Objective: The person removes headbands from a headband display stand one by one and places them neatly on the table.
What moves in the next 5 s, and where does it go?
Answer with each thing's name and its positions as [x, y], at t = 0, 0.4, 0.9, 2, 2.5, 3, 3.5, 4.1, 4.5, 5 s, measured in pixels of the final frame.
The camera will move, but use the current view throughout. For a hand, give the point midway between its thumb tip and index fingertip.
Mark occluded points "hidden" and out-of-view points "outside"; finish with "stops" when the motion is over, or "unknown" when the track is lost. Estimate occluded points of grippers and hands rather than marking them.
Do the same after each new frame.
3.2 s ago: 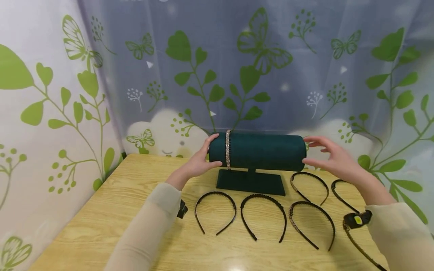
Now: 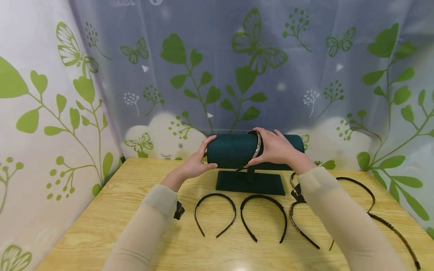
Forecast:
rhinestone toothed headband: [258, 148] [271, 148] [289, 148] [311, 152] [316, 155] [332, 161] [360, 173] [360, 190] [314, 205] [256, 226]
right hand: [249, 145] [261, 146] [278, 146] [299, 149] [307, 152] [330, 158] [357, 167] [350, 180] [303, 194] [248, 216]

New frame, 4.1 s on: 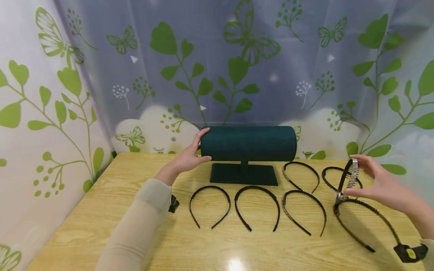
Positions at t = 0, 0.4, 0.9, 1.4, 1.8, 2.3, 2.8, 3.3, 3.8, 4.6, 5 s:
rhinestone toothed headband: [349, 179] [306, 195] [250, 217] [231, 239] [228, 245] [224, 249] [225, 252] [230, 253] [231, 252] [222, 251] [221, 252]
right hand: [340, 170] [295, 185] [242, 208] [222, 230] [219, 236] [215, 242] [215, 249] [221, 226] [221, 226] [226, 227] [228, 226]

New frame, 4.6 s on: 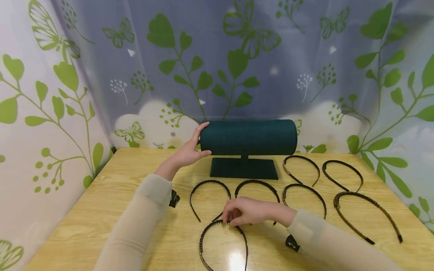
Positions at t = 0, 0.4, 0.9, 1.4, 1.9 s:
rhinestone toothed headband: [223, 245] [221, 246] [216, 245] [211, 243] hidden

